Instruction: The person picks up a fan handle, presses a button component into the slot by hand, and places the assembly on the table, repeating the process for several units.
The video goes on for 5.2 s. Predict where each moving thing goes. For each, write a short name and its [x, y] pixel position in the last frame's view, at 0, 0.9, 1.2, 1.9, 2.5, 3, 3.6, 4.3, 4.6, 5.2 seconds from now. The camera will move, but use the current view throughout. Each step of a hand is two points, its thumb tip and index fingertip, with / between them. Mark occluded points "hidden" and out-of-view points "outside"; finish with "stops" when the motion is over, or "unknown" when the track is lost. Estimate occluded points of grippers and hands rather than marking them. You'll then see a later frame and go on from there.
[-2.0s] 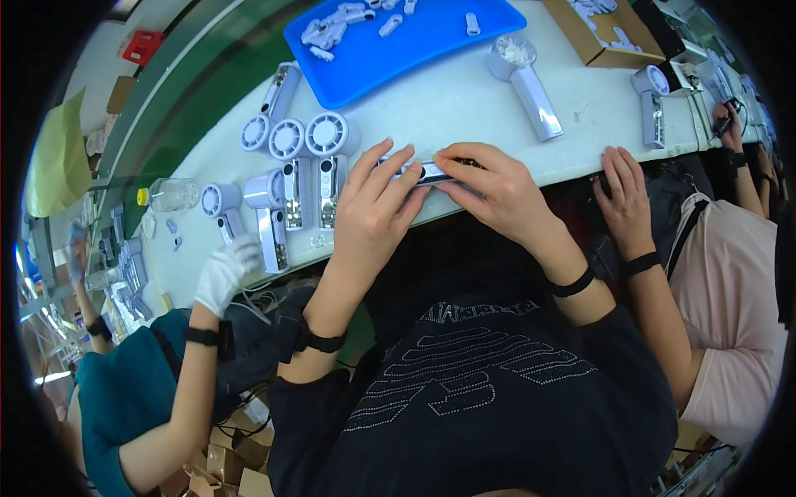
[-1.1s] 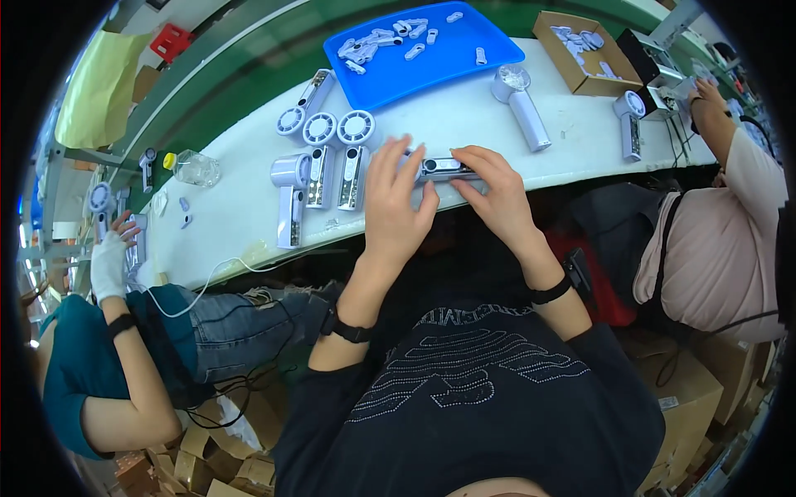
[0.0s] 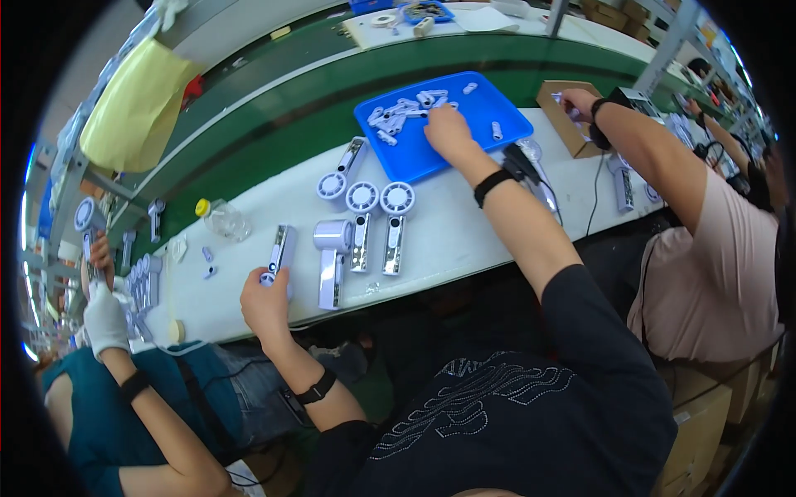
lavender handheld fan: [535, 165] [532, 199] [527, 219] [493, 221] [501, 224] [492, 217] [415, 193] [295, 174] [293, 188] [293, 188]
lavender handheld fan: [621, 183] [621, 183] [621, 183] [621, 183] [621, 183] [621, 183] [621, 183] [621, 183] [621, 183] [604, 180]
small lavender button component: [427, 114] [566, 254] [550, 207] [495, 221] [500, 224] [499, 217] hidden hidden hidden hidden
small lavender button component: hidden hidden hidden hidden hidden hidden hidden [404, 140] [531, 257] [563, 291]
left hand: [281, 269]/[260, 270] [500, 214]/[510, 177] [514, 217]/[498, 177] [489, 229]/[490, 210] [488, 230]/[490, 218] [489, 240]/[498, 214] [404, 218]/[384, 194] [318, 168]/[295, 156] [553, 155]/[558, 136] [582, 165]/[598, 157]
right hand: [425, 130]/[433, 123] [558, 263]/[565, 247] [556, 221]/[557, 209] [511, 231]/[505, 220] [507, 236]/[506, 218] [506, 237]/[507, 210] [508, 187]/[510, 166] [414, 150]/[414, 140] [531, 267]/[533, 254] [563, 305]/[568, 295]

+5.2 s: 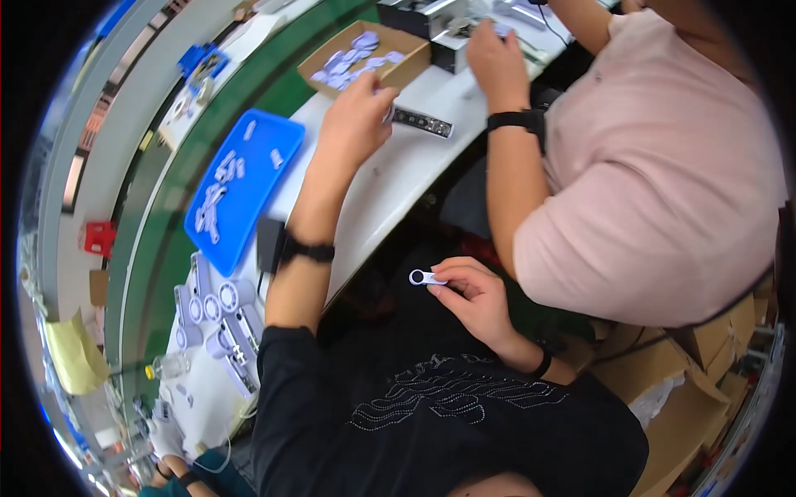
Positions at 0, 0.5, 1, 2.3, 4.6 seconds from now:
lavender handheld fan: [410, 119] [288, 291] [288, 294] [309, 293] [302, 288]
small lavender button component: [425, 277] [322, 240] [302, 227] [316, 283] [313, 282]
left hand: [381, 120]/[392, 98] [293, 303]/[266, 283] [295, 305]/[268, 284] [317, 293]/[303, 275] [310, 292]/[303, 282]
right hand: [435, 290]/[432, 279] [339, 247]/[332, 235] [317, 237]/[311, 222] [337, 286]/[327, 281] [323, 288]/[314, 277]

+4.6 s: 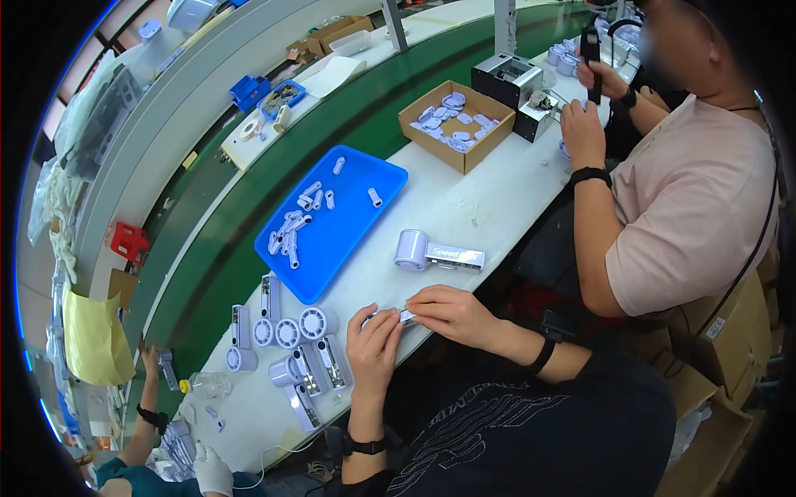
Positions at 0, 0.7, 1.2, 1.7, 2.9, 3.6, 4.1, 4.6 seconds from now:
lavender handheld fan: [398, 319] [398, 320] [399, 321] [404, 321] [396, 361] [393, 366] [399, 369] [396, 361]
left hand: [399, 325]/[395, 314] [396, 324]/[392, 315] [400, 334]/[397, 318] [396, 329]/[389, 309] [420, 363]/[411, 342] [413, 371]/[405, 346] [419, 373]/[413, 354] [413, 359]/[414, 345]
right hand: [416, 322]/[408, 310] [419, 322]/[410, 309] [419, 330]/[408, 311] [419, 326]/[408, 306] [409, 403]/[404, 385] [414, 408]/[414, 388] [410, 407]/[414, 393] [411, 399]/[418, 393]

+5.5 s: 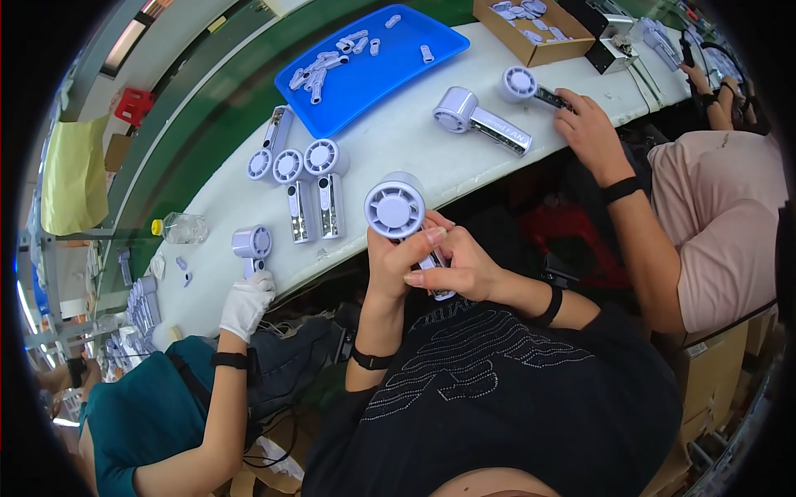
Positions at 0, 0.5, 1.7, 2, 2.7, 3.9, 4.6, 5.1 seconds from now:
lavender handheld fan: [407, 230] [417, 206] [248, 180] [223, 176] [227, 199] stops
lavender handheld fan: [479, 121] [479, 121] [479, 121] [479, 121] [479, 121] [414, 192] [422, 179] [425, 179]
small lavender button component: hidden hidden hidden [320, 91] [500, 117] [427, 183] [425, 168] [430, 170]
left hand: [433, 234]/[437, 225] [459, 282]/[441, 195] [265, 192]/[241, 188] [217, 162]/[202, 175] [403, 114]/[395, 82] [413, 203]/[420, 175] [421, 183]/[420, 168] [418, 182]/[416, 171]
right hand: [411, 279]/[419, 271] [408, 273]/[424, 257] [387, 120]/[399, 110] [318, 93]/[322, 76] [474, 119]/[479, 108] [437, 193]/[433, 180] [442, 179]/[433, 167] [442, 180]/[436, 165]

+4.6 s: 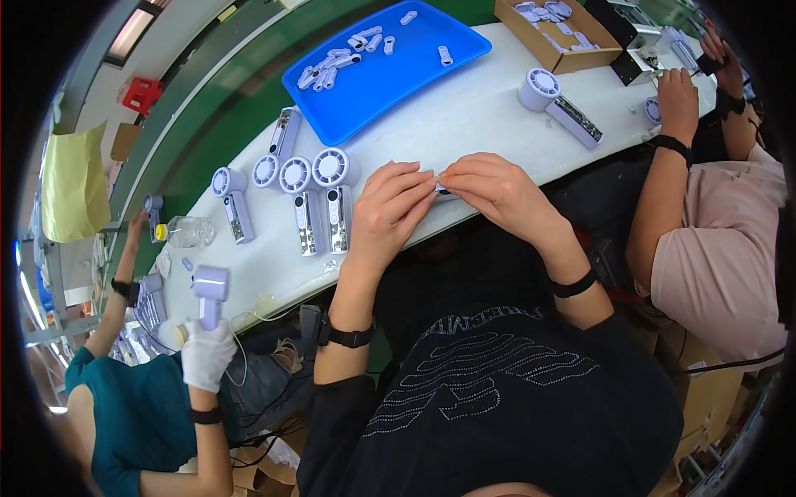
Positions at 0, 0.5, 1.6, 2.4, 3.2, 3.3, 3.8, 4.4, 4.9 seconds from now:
lavender handheld fan: [435, 191] [439, 189] [431, 185] [429, 188] [425, 188] [419, 187] [409, 183] [421, 175] [428, 177]
small lavender button component: [439, 181] [444, 183] [439, 175] [436, 175] [427, 175] [422, 179] [424, 172] [426, 163] [416, 175]
left hand: [435, 197]/[434, 181] [431, 195]/[430, 183] [439, 194]/[418, 158] [437, 196]/[424, 166] [429, 199]/[417, 169] [428, 193]/[416, 162] [410, 191]/[401, 168] [417, 178]/[417, 163] [404, 182]/[401, 169]
right hand: [457, 193]/[448, 180] [457, 194]/[451, 178] [455, 184]/[450, 166] [448, 179]/[446, 169] [438, 181]/[434, 170] [438, 180]/[435, 169] [421, 179]/[421, 172] [426, 176]/[427, 159] [428, 185]/[425, 170]

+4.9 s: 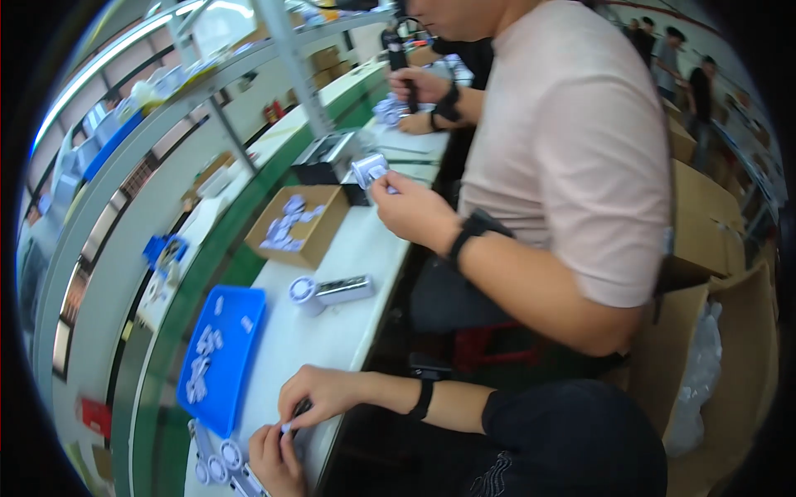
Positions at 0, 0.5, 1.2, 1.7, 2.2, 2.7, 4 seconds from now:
small lavender button component: [287, 427] [294, 426] [292, 426] [298, 429] [299, 425] [301, 413] [293, 423]
left hand: [287, 437]/[277, 429] [295, 439]/[286, 428] [289, 439]/[282, 430] [302, 442]/[290, 429] [306, 439]/[286, 426] [311, 430]/[271, 410] [304, 440]/[269, 424]
right hand: [297, 429]/[288, 421] [305, 427]/[297, 425] [305, 427]/[295, 425] [310, 428]/[301, 424] [314, 423]/[301, 415] [310, 427]/[294, 411] [306, 420]/[294, 415]

